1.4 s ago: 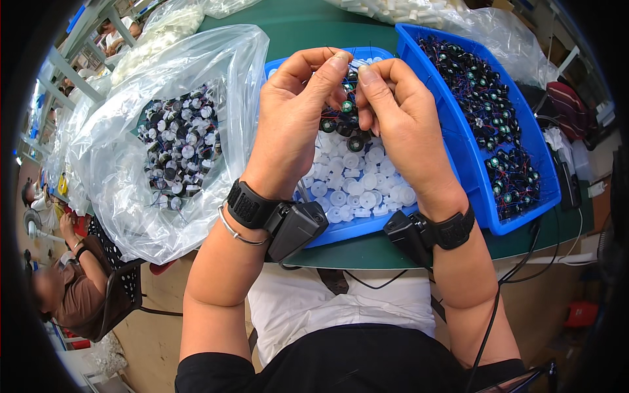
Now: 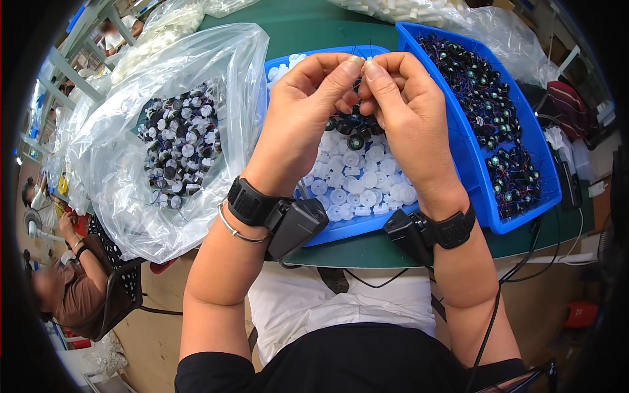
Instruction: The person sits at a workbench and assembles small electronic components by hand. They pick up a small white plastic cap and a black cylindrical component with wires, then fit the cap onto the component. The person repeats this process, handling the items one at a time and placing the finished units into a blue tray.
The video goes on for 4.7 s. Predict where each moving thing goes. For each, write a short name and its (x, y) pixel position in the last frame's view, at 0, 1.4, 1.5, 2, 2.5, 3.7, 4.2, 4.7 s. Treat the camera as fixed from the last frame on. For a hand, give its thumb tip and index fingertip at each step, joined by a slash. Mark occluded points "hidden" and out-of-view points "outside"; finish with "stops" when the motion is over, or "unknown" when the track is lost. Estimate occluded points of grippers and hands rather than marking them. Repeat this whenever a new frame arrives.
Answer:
white plastic cap: (362, 63) (340, 59) (340, 60) (340, 59) (340, 59) (315, 64) (335, 68) hidden
black cylindrical component with wires: (370, 88) (379, 93) (379, 93) (379, 93) (378, 93) (381, 92) stops
left hand: (350, 60)/(356, 61) (331, 58)/(338, 54) (331, 58)/(338, 54) (330, 57)/(339, 53) (329, 58)/(338, 53) (302, 48)/(315, 48) (324, 53)/(343, 54) (340, 68)/(357, 72)
right hand: (371, 66)/(364, 71) (354, 80)/(353, 86) (354, 80)/(353, 86) (352, 81)/(352, 87) (351, 81)/(348, 88) (353, 78)/(350, 84) (355, 77)/(352, 82) (356, 76)/(351, 78)

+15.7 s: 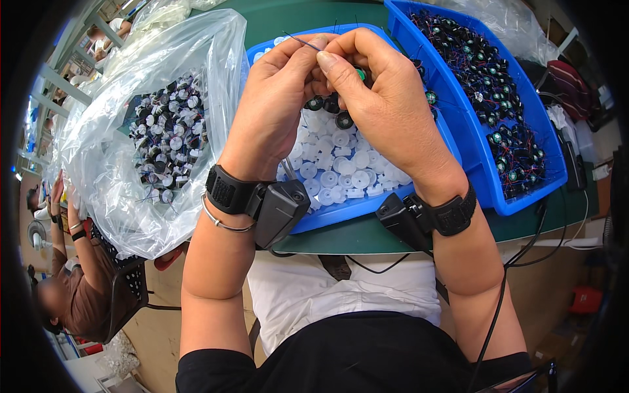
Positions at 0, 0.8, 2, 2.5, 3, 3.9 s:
black cylindrical component with wires: (360, 75) (370, 69) (375, 72) stops
left hand: (314, 40)/(335, 44) (322, 35)/(337, 40) (332, 39)/(339, 38) (327, 36)/(342, 35) (324, 40)/(338, 37) (321, 41)/(339, 38)
right hand: (327, 60)/(331, 64) (340, 51)/(338, 54) (341, 46)/(341, 55) (341, 47)/(339, 55) (336, 51)/(335, 56) (339, 52)/(335, 57)

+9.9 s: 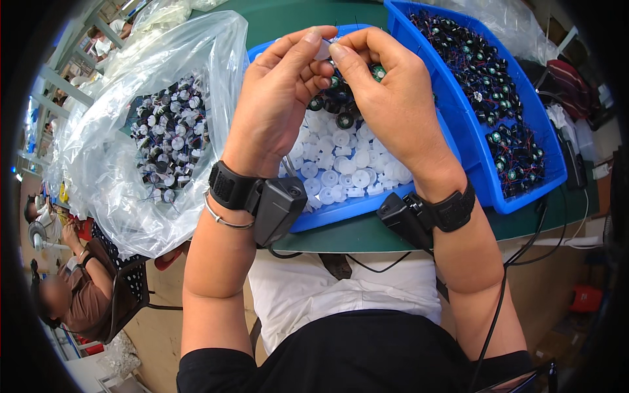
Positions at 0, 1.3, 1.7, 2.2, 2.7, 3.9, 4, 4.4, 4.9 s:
black cylindrical component with wires: (376, 73) (378, 65) (379, 67) (356, 76) (367, 72) (317, 53) (313, 52) (315, 51) (324, 84)
black-framed eyeglasses: hidden hidden hidden hidden outside (357, 135) stops
left hand: (313, 34)/(331, 33) (342, 51)/(349, 43) (347, 52)/(354, 44) (344, 49)/(351, 53) (365, 51)/(367, 54) (294, 37)/(297, 38) (292, 38)/(295, 36) (283, 44)/(292, 32) (295, 61)/(300, 64)
right hand: (341, 50)/(339, 51) (357, 40)/(357, 30) (355, 35)/(354, 30) (351, 44)/(356, 17) (446, 336)/(477, 332) (428, 124)/(427, 99) (435, 134)/(437, 102) (551, 129)/(544, 126) (557, 128)/(557, 119)

